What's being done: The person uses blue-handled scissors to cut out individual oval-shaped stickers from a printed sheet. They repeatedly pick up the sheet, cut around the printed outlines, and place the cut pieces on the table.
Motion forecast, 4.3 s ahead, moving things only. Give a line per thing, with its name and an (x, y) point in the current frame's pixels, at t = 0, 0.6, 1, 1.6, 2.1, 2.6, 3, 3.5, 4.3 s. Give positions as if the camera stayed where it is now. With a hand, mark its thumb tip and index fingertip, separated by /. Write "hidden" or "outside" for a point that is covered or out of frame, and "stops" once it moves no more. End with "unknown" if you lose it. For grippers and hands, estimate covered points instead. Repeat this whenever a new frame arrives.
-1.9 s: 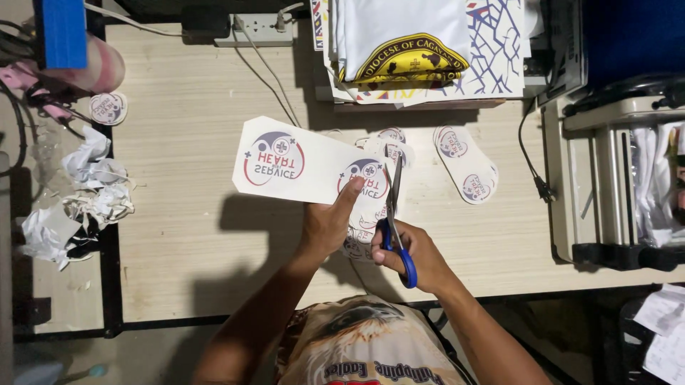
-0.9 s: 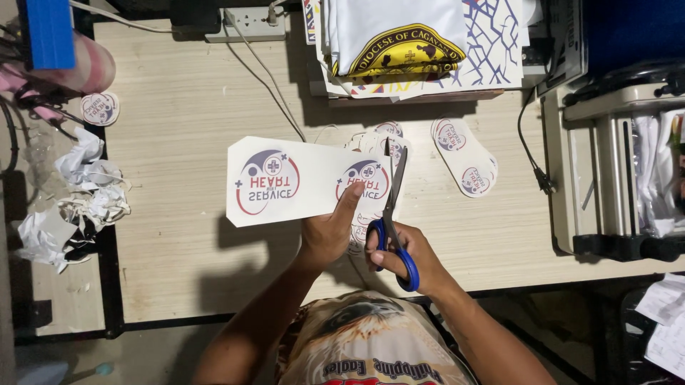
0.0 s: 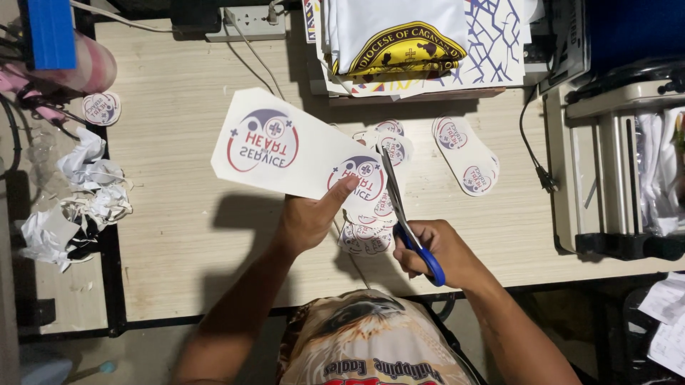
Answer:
blue-handled scissors: (404, 221) (386, 226) (389, 222) (396, 228) (396, 226) (395, 225) (399, 220) (402, 217) (406, 212)
white sticker strip with two heart logos: (302, 156) (316, 138) (323, 133) (331, 131) (339, 130) (352, 140) (361, 149) (366, 156) (371, 177)
left hand: (353, 182)/(356, 175) (361, 186)/(365, 175) (367, 191)/(368, 180) (364, 194)/(365, 180) (365, 195)/(366, 186) (370, 206)/(369, 196) (371, 217)/(372, 203) (374, 222)/(374, 203) (369, 183)/(366, 153)
right hand: (396, 254)/(404, 258) (371, 259)/(379, 260) (373, 256)/(376, 254) (385, 258)/(393, 263) (382, 257)/(391, 260) (381, 253)/(385, 257) (377, 249)/(384, 254) (379, 239)/(386, 248) (377, 239)/(373, 229)

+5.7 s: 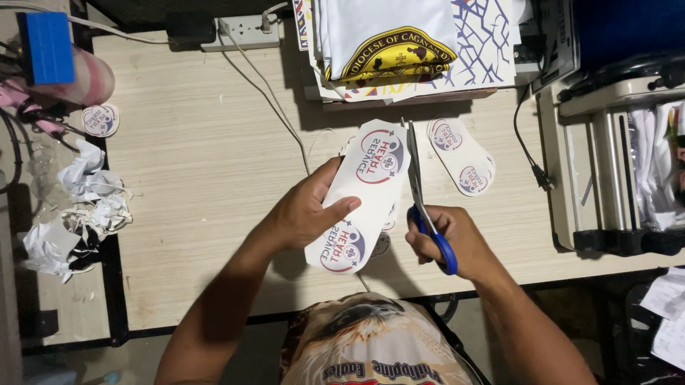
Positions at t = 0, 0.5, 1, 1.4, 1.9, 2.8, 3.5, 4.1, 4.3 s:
blue-handled scissors: (421, 207) (437, 210) (395, 220) (392, 221) (397, 219) (412, 218) (433, 223) (390, 236) (391, 232)
white sticker strip with two heart logos: (360, 197) (348, 203) (327, 185) (318, 197) (314, 195) (316, 182) (311, 169) (320, 136) (331, 134)
left hand: (360, 201)/(364, 165) (348, 206)/(355, 166) (385, 209)/(378, 192) (375, 188)/(377, 170) (374, 191)/(376, 173) (374, 201)/(380, 194) (365, 211)/(378, 149) (370, 192)/(366, 180) (373, 198)/(369, 184)
right hand: (407, 235)/(417, 241) (432, 243)/(445, 247) (379, 248)/(380, 252) (372, 251)/(378, 254) (380, 247)/(384, 252) (397, 249)/(401, 246) (437, 261)/(442, 258) (379, 270)/(384, 270) (376, 268)/(381, 266)

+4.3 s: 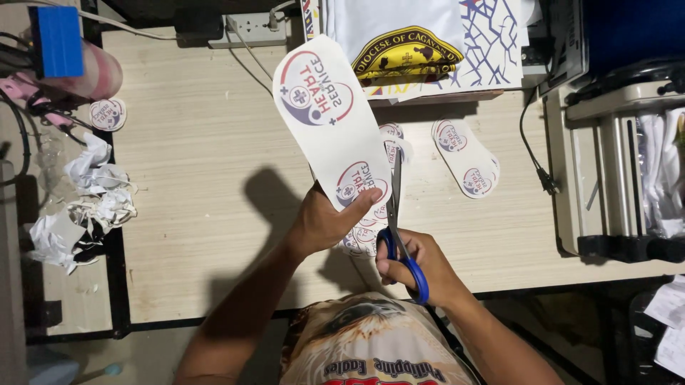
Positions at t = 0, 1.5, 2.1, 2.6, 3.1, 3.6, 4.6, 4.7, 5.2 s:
blue-handled scissors: (394, 230) (399, 224) (405, 211) (410, 202) (424, 191) (404, 211) (403, 225) (402, 225) (409, 225)
white sticker strip with two heart logos: (336, 130) (358, 137) (368, 147) (375, 158) (380, 177) (363, 197) (371, 204) (370, 204) (360, 207)
left hand: (377, 195)/(373, 181) (378, 207)/(376, 191) (384, 215)/(383, 199) (385, 224)/(381, 205) (384, 239)/(385, 212) (360, 170)/(361, 149) (370, 181)/(369, 150) stops
right hand: (379, 266)/(383, 264) (380, 250)/(389, 258) (382, 234)/(390, 244) (384, 223)/(386, 232) (395, 217)/(392, 214) (385, 244)/(379, 225) (378, 250)/(373, 243) (379, 249)/(374, 243) (392, 253)/(406, 261)

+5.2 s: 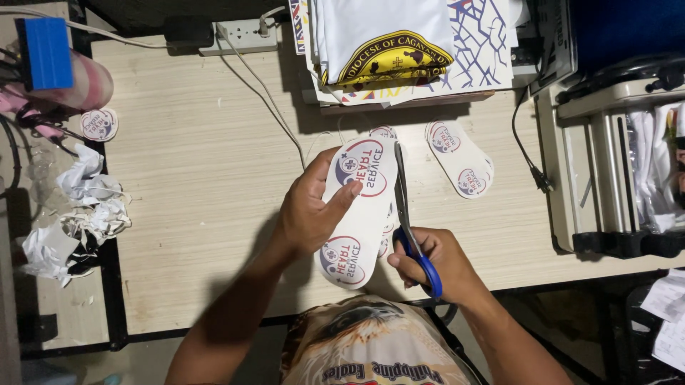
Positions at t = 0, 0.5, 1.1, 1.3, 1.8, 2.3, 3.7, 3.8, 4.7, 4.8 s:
blue-handled scissors: (406, 229) (413, 222) (419, 225) (424, 226) (434, 235) (437, 239) (470, 179) (444, 186) (411, 181) (409, 180)
white sticker strip with two heart logos: (356, 213) (357, 224) (348, 228) (344, 230) (334, 239) (328, 245) (452, 166) stops
bunch of thin paper trimmings: hidden hidden hidden hidden (350, 153) (350, 153) (350, 153) (350, 153) (355, 161) (354, 171)
left hand: (360, 186)/(359, 155) (369, 199)/(374, 163) (363, 202)/(371, 167) (362, 206)/(370, 168) (358, 217)/(371, 181) (355, 224)/(369, 192) (360, 193)/(356, 174) (365, 189)/(360, 161) (364, 187)/(360, 190) (360, 192)/(355, 187)
right hand: (389, 258)/(403, 265) (397, 256)/(401, 252) (414, 260)/(422, 263) (422, 261)/(434, 265) (442, 273)/(446, 267) (449, 278)/(456, 276) (463, 200)/(465, 186) (435, 204)/(437, 193) (389, 200)/(407, 201) (391, 199)/(405, 199)

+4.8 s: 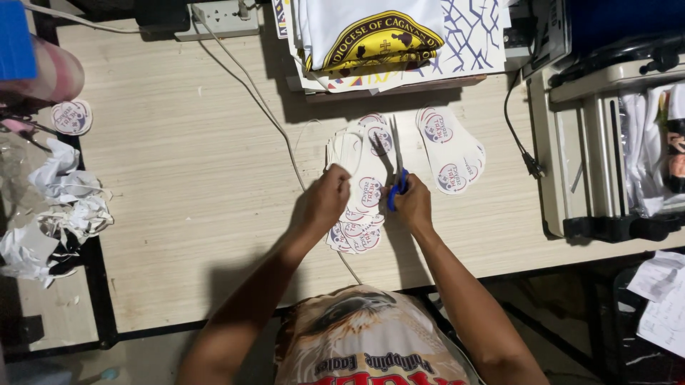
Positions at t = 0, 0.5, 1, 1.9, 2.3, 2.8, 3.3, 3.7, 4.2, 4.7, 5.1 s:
blue-handled scissors: (399, 168) (405, 175) (401, 176) (405, 177) (410, 174) (420, 185) (416, 193) (418, 180) (404, 177) (363, 231) (364, 227)
white sticker strip with two heart logos: (371, 168) (371, 168) (371, 168) (371, 168) (371, 168) (371, 168) (370, 177) (376, 198) (325, 182) (283, 153) (290, 162)
bunch of thin paper trimmings: (341, 160) (323, 178) (339, 183) (56, 206) (76, 199) (100, 191) stops
left hand: (348, 181)/(344, 177) (348, 199)/(348, 190) (379, 207)/(375, 202) (89, 187)/(81, 184) (153, 194)/(122, 179) (363, 219)/(369, 193) (352, 219)/(355, 214) (370, 218)/(352, 193) (355, 211)/(358, 200) (336, 182)/(335, 170) (343, 187)/(342, 177)
right hand: (381, 187)/(395, 187) (394, 195)/(394, 189) (386, 196)/(388, 192) (389, 198)/(394, 196) (392, 192)/(399, 191) (398, 199)/(407, 205) (394, 205)/(398, 211) (396, 204)/(400, 197) (378, 202)/(385, 198) (346, 268)/(348, 254) (345, 263)/(346, 253)

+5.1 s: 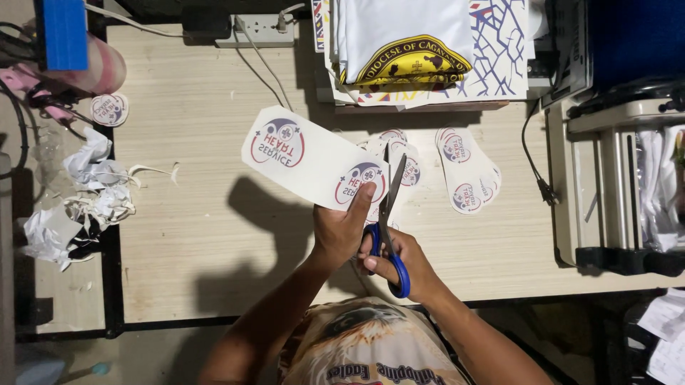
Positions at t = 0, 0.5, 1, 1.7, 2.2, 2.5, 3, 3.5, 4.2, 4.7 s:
blue-handled scissors: (385, 229) (388, 229) (399, 232) (404, 240) (401, 234) (402, 234) (401, 223) (400, 225) (411, 226) (410, 226)
white sticker strip with two heart logos: (316, 161) (316, 154) (320, 145) (328, 137) (345, 144) (348, 145) (358, 157) (360, 165) (375, 188) (377, 193)
left hand: (370, 188)/(369, 178) (368, 187)/(367, 174) (365, 188)/(366, 173) (364, 192)/(364, 177) (370, 202)/(374, 187) (371, 204)/(374, 188) (376, 216)/(379, 201) (370, 169)/(365, 142) (380, 193)/(379, 171) (383, 197)/(383, 173)
right hand: (364, 262)/(364, 253) (373, 260)/(379, 261) (389, 262)/(395, 267) (395, 271)/(399, 274) (387, 266)/(392, 267) (384, 260)/(396, 269) (380, 252)/(391, 257) (377, 251)/(386, 257) (382, 257)/(378, 241) (382, 256)/(380, 238)

